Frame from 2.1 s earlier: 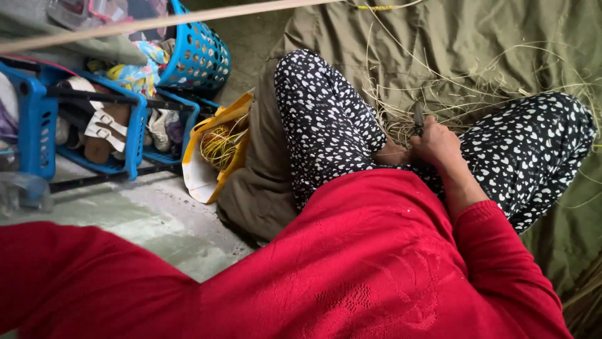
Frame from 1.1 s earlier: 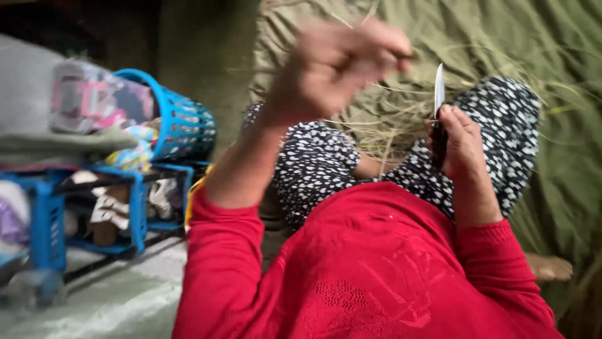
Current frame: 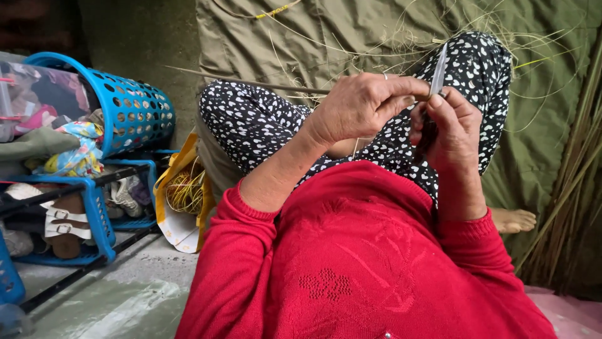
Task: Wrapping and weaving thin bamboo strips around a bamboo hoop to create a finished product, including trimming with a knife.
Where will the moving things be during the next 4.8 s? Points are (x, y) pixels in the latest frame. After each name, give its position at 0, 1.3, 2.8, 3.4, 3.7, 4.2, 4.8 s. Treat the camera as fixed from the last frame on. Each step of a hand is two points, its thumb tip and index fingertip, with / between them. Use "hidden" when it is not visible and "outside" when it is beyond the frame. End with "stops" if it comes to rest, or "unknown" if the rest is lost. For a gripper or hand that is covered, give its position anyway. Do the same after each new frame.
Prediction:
small knife with dark handle: (432, 102) (481, 128) (502, 138) (530, 133) (512, 137) (523, 135) (537, 136)
long flat bamboo strip: (315, 90) (329, 94) (349, 120) (357, 114) (352, 118) (359, 114) (364, 108)
left hand: (408, 100)/(427, 97) (453, 94)/(480, 73) (519, 118)/(539, 105) (538, 123)/(557, 94) (510, 124)/(567, 108) (533, 128)/(566, 107) (542, 129)/(570, 97)
right hand: (438, 97)/(426, 101) (499, 133)/(478, 100) (506, 135)/(586, 84) (533, 136)/(575, 90) (513, 142)/(593, 85) (521, 140)/(581, 90) (537, 138)/(579, 94)

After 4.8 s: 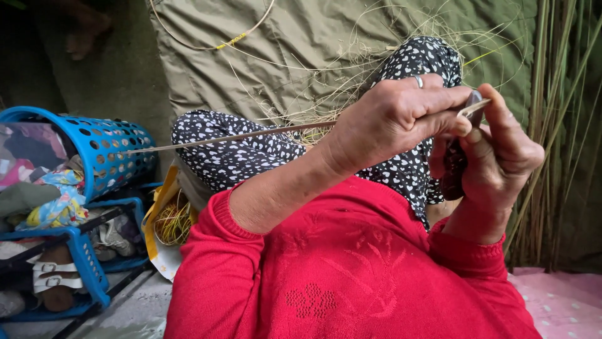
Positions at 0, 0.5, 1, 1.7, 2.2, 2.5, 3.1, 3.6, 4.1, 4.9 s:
small knife with dark handle: (463, 132) (461, 129) (443, 122) (449, 123) (455, 126) (451, 125) (444, 133) (454, 135) (465, 138) (446, 126)
long flat bamboo strip: (306, 127) (305, 121) (293, 133) (307, 135) (287, 128) (303, 122) (297, 128) (303, 128) (306, 117) (304, 136)
left hand: (459, 127)/(474, 96) (444, 93)/(472, 75) (441, 107)/(460, 98) (449, 107)/(460, 87) (459, 104)/(462, 90) (442, 84)/(460, 70) (437, 118)/(458, 94) (444, 120)/(449, 125) (457, 122)/(460, 125) (442, 108)/(446, 104)
right hand: (464, 133)/(487, 91) (463, 126)/(519, 67) (451, 121)/(490, 71) (455, 122)/(485, 73) (467, 117)/(487, 73) (454, 122)/(499, 65) (444, 133)/(474, 81) (455, 136)/(471, 89) (468, 136)/(477, 98) (449, 122)/(472, 73)

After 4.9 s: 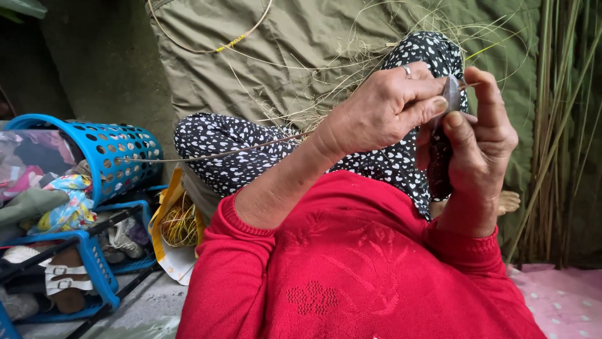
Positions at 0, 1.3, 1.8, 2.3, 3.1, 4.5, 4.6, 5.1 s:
small knife with dark handle: (445, 122) (371, 119) (373, 117) (378, 121) (307, 151) (307, 144) (314, 142) (339, 119)
long flat bamboo strip: (301, 136) hidden hidden hidden (320, 83) (311, 104) (311, 105) (296, 116)
right hand: (448, 119)/(470, 68) (369, 100)/(367, 87) (369, 99)/(368, 88) (372, 103)/(369, 90) (293, 134)/(282, 123) (296, 124)/(288, 125) (304, 119)/(298, 120) (330, 98)/(322, 96)

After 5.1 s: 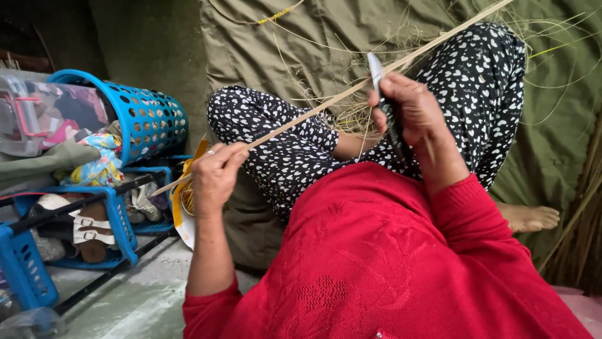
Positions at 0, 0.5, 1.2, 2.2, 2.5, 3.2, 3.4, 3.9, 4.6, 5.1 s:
small knife with dark handle: (388, 104) (432, 87) (406, 87) (552, 137) (595, 151) (459, 81) (467, 77) (509, 123) (534, 119) (530, 122)
long flat bamboo strip: (343, 95) (332, 102) (287, 122) (437, 72) (395, 29) (316, 69) (316, 58) (394, 53) (174, 16) (397, 52)
left hand: (247, 154)/(249, 149) (197, 176)/(199, 168) (261, 138)/(263, 129) (420, 76)/(418, 57) (372, 21)/(386, 32) (432, 50)/(451, 31) (452, 49)/(485, 24) (431, 64)/(457, 45) outside (395, 57)/(398, 49)
right hand: (382, 79)/(373, 77) (432, 56)/(421, 53) (406, 64)/(402, 67) unknown

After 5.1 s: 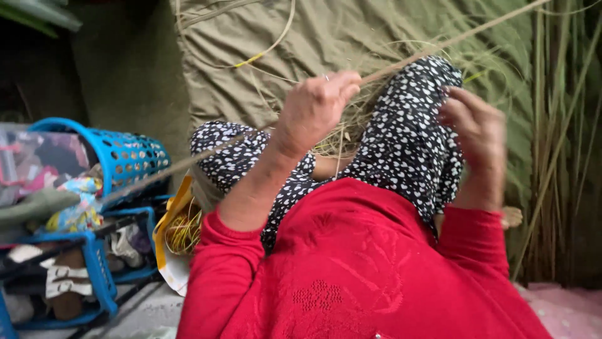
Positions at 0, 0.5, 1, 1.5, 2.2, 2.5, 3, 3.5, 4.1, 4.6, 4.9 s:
long flat bamboo strip: (357, 84) (357, 109) (364, 86) (380, 89) (378, 89) (381, 84) (347, 98) (345, 104) (334, 112) (332, 120) (330, 123)
left hand: (356, 88)/(358, 81) (280, 175)/(288, 169) (315, 165)/(323, 159) (364, 123)/(368, 113) (357, 128)/(364, 119) (356, 132)/(362, 123) (308, 164)/(313, 153) (287, 206)/(294, 193) (269, 218)/(277, 205) (241, 243)/(249, 230) (237, 245)/(244, 235)
right hand: (447, 107)/(448, 90) (463, 13)/(457, 16) (398, 34)/(395, 28) (349, 155)/(365, 110) (339, 175)/(366, 97) (338, 176)/(361, 95) (334, 130)/(333, 98) (312, 162)/(326, 102) (301, 171)/(325, 100) (323, 137)/(321, 105) (318, 142)/(324, 99)

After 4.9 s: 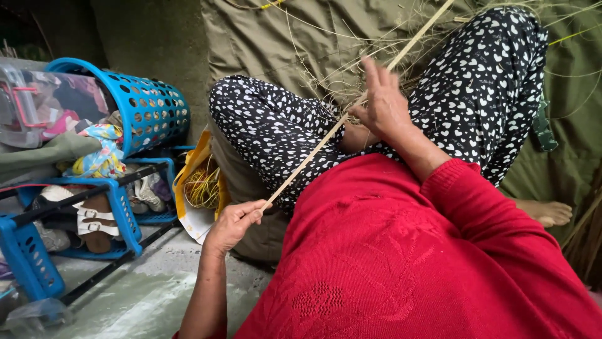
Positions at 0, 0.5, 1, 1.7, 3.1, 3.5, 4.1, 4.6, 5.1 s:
long flat bamboo strip: (372, 87) (366, 83) (393, 50) (400, 115) (404, 131) (398, 135) (388, 135) stops
left hand: (260, 215)/(267, 204) (273, 192)/(273, 188) (371, 70)/(376, 65) (381, 130)/(389, 119) (335, 162)/(344, 152) (324, 167)/(332, 158) (320, 166)/(329, 156) (313, 165)/(321, 157) (313, 165)/(320, 159)
right hand: (354, 108)/(367, 56) (344, 110)/(383, 38) (363, 96)/(384, 41) (421, 99)/(433, 63) (492, 102)/(537, 71) (480, 100)/(502, 77) (470, 100)/(587, 45) (522, 79)/(598, 30) (594, 46)/outside

